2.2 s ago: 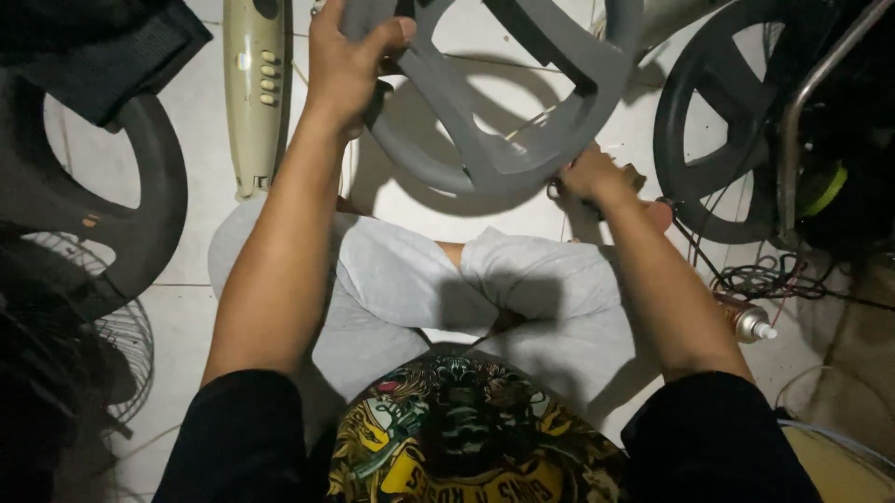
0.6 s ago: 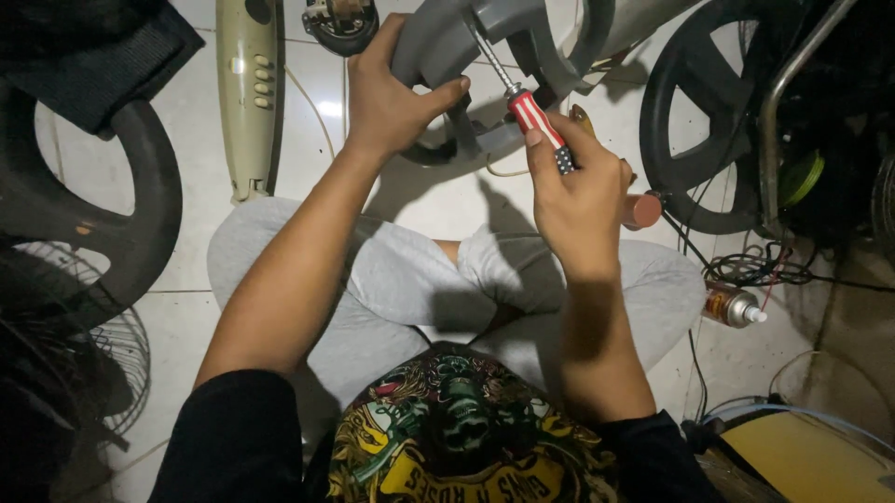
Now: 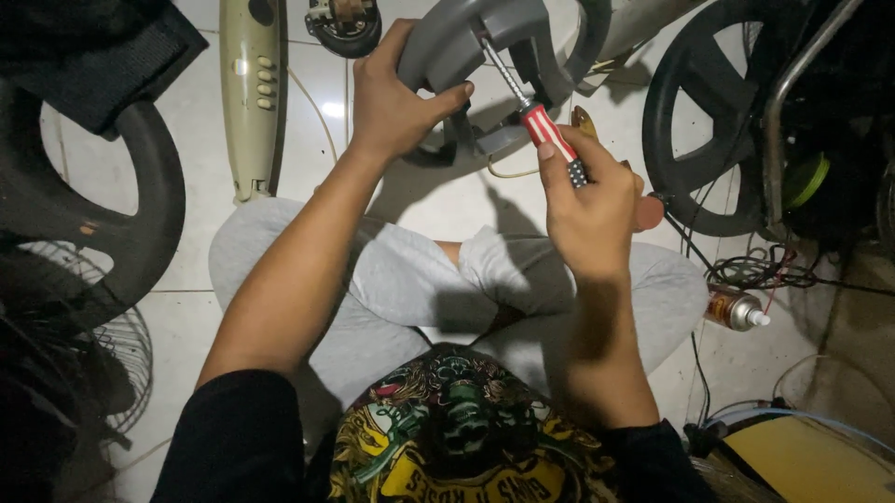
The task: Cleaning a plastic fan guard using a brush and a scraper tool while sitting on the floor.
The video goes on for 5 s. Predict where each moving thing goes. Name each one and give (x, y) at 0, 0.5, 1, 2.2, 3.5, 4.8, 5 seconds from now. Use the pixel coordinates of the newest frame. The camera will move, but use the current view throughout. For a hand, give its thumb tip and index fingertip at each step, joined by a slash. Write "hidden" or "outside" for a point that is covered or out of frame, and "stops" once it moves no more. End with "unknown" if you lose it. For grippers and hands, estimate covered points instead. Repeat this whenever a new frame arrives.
gray round plastic fan part: (496, 67) (497, 69) (496, 71) (497, 76) (473, 117) (453, 110) (448, 113)
screwdriver with stars-and-stripes handle: (536, 120) (532, 114) (536, 112) (600, 93) hidden hidden (520, 185)
yellow paintbrush with red tip: (585, 126) (585, 126) (585, 126) (585, 126) (585, 126) (493, 161) (479, 165)
left hand: (466, 91)/(436, 34) (466, 95)/(439, 45) (466, 95)/(439, 40) (466, 97)/(438, 43) (423, 75)/(402, 44) (423, 70)/(399, 52) (430, 76)/(395, 47)
right hand: (550, 151)/(556, 134) (543, 144)/(549, 127) (550, 144)/(555, 129) (601, 133)/(605, 106) (541, 200)/(551, 197) (484, 161)/(495, 138) (468, 159)/(489, 129)

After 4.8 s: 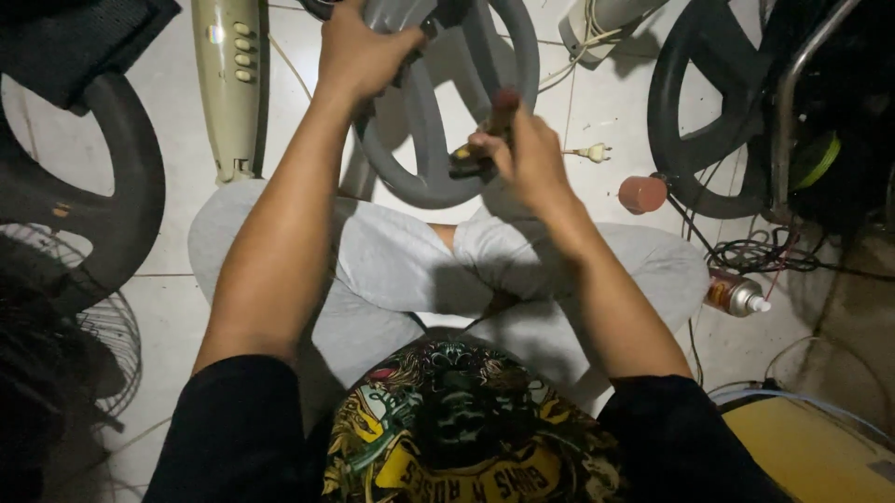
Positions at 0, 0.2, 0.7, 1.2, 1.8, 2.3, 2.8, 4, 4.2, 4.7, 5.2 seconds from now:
yellow paintbrush with red tip: (487, 140) (472, 143) (457, 148) (458, 157) (474, 153) (462, 152) (531, 115) (485, 136) (482, 121) (492, 97) (523, 128)
left hand: (413, 39)/(386, 19) (420, 45)/(382, 14) (423, 51)/(386, 6) (428, 56)/(398, 6) (434, 42)/outside (432, 47)/(393, 11) (432, 53)/(393, 15) (434, 46)/(394, 16) (440, 47)/(401, 26) (434, 52)/(394, 20) (422, 48)/(394, 32)
right hand: (478, 140)/(490, 115) (461, 137)/(483, 105) (456, 144)/(464, 120) (461, 166)/(456, 154) (481, 179)/(476, 168) (467, 177)/(468, 168) (515, 135)/(522, 132) (485, 156)/(499, 165) (481, 139)/(502, 154) (483, 114)/(485, 113) (530, 138)/(544, 119)

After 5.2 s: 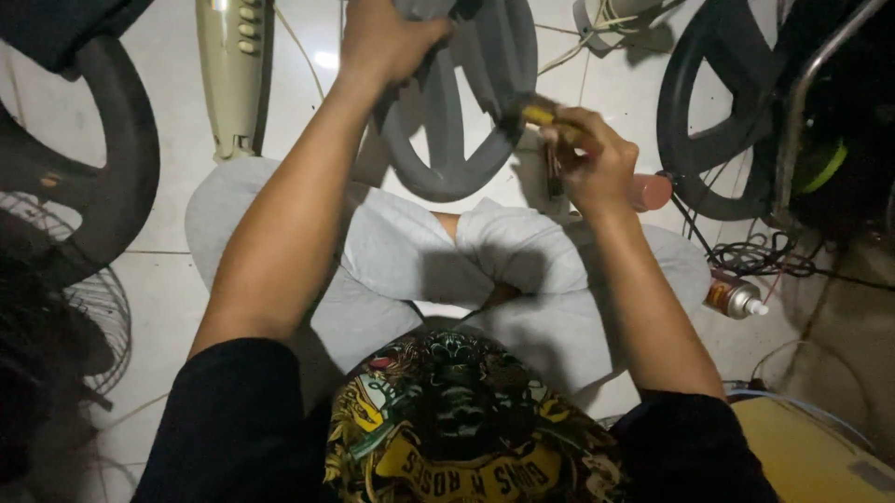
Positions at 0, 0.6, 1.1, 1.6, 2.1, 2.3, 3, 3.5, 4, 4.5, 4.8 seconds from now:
gray round plastic fan part: (457, 77) (461, 75) (466, 88) (464, 87) (463, 90) (462, 89) (470, 76) (467, 66) (475, 76) stops
yellow paintbrush with red tip: (551, 120) (510, 114) (521, 52) (510, 57) (502, 56) (507, 65) (585, 71) (588, 37) (535, 12) (551, 27) (521, 13)
left hand: (441, 32)/(413, 14) (448, 25)/(418, 17) (466, 42)/(427, 17) (466, 22)/(433, 0) (471, 28)/(435, 25) (467, 24)/(434, 27) (471, 28)/(436, 3) (473, 41)/outside (486, 59)/(459, 1) (491, 72)/(457, 24) (483, 73)/(455, 25)
right hand: (548, 132)/(564, 112) (504, 103)/(517, 95) (510, 47)/(526, 46) (491, 60)/(503, 38) (482, 58)/(496, 36) (478, 69)/(484, 44) (568, 77)/(568, 58) (543, 46)/(566, 27) outside outside (548, 29)/outside

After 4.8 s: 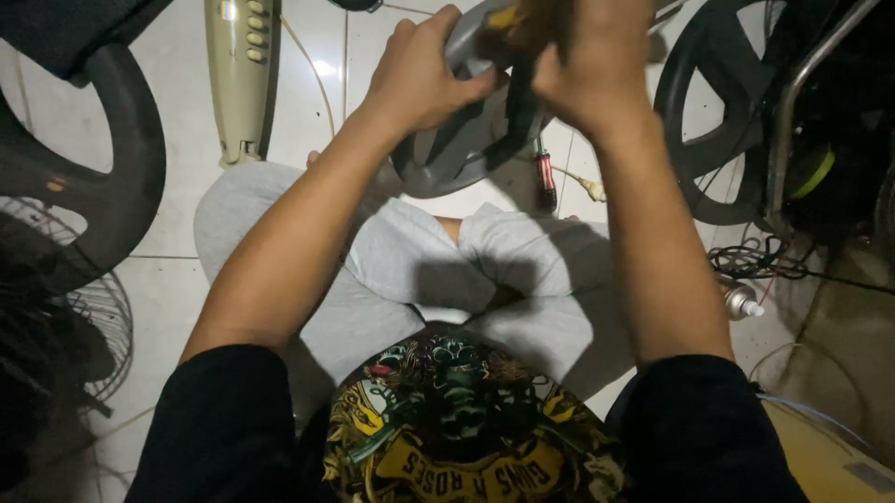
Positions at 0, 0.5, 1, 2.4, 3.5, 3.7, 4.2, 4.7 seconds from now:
gray round plastic fan part: (478, 91) (488, 90) (500, 88) (534, 52) (522, 31) (525, 32) (528, 37) (547, 44)
yellow paintbrush with red tip: (524, 25) (540, 16) hidden (651, 113) (565, 79) (583, 74) (666, 70) (573, 87)
left hand: (486, 83)/(459, 36) (494, 80)/(456, 35) (501, 91)/(470, 34) outside (437, 16)/outside (456, 24)/(429, 10) (451, 31)/(429, 11) (464, 53)/(446, 21)

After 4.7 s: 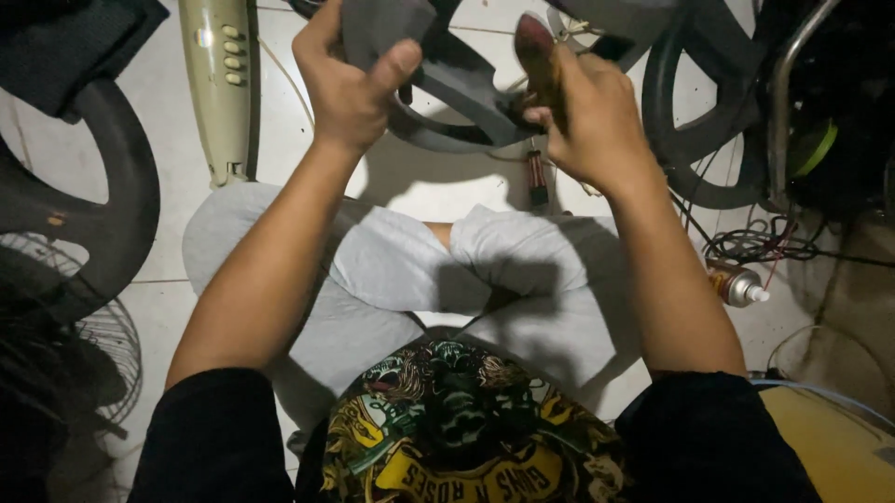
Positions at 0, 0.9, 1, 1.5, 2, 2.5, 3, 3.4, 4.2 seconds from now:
gray round plastic fan part: (496, 35) (538, 62) (528, 63) (533, 65) (509, 48) (486, 43) (458, 45) (449, 43) (457, 47)
yellow paintbrush with red tip: (538, 77) (553, 37) (597, 67) (543, 33) (572, 72) (568, 89) (552, 113) (463, 118) (452, 100)
left hand: (410, 52)/(394, 21) (434, 40)/(433, 32) (423, 29)/(426, 29) (436, 41)/(434, 36) (429, 47)/(417, 28) outside/(381, 8) outside (409, 17)/(398, 2) (407, 21)/(413, 39)
right hand: (540, 108)/(548, 61) (502, 58)/(514, 40) (529, 59)/(563, 35) (490, 63)/(500, 39) (554, 104)/(570, 74) (559, 117)/(572, 84) (504, 123)/(531, 102) (448, 132)/(455, 113) (466, 138)/(464, 103)

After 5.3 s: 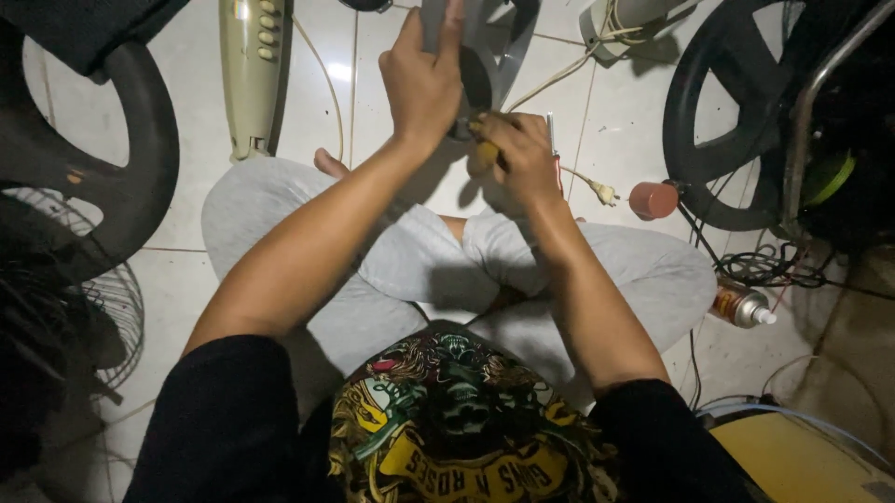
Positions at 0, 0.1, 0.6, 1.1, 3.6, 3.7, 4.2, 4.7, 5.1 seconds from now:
gray round plastic fan part: (482, 49) (483, 48) (493, 37) (485, 44) (494, 73) (487, 69) (534, 51) (538, 33) (546, 28)
yellow paintbrush with red tip: (485, 145) (497, 140) (493, 116) (546, 109) (729, 155) (721, 150) (677, 101) (500, 104) (469, 91)
left hand: (456, 15)/(454, 29) (455, 17)/(455, 28) (485, 43)/(479, 56) (466, 27)/(469, 42) outside outside outside outside outside
right hand: (494, 152)/(479, 121) (486, 146)/(485, 120) (491, 126)/(491, 105) (522, 122)/(534, 108) (726, 136)/(737, 130) (715, 134)/(716, 122) (641, 87)/(659, 73) (481, 127)/(492, 94) (448, 92)/(453, 79)

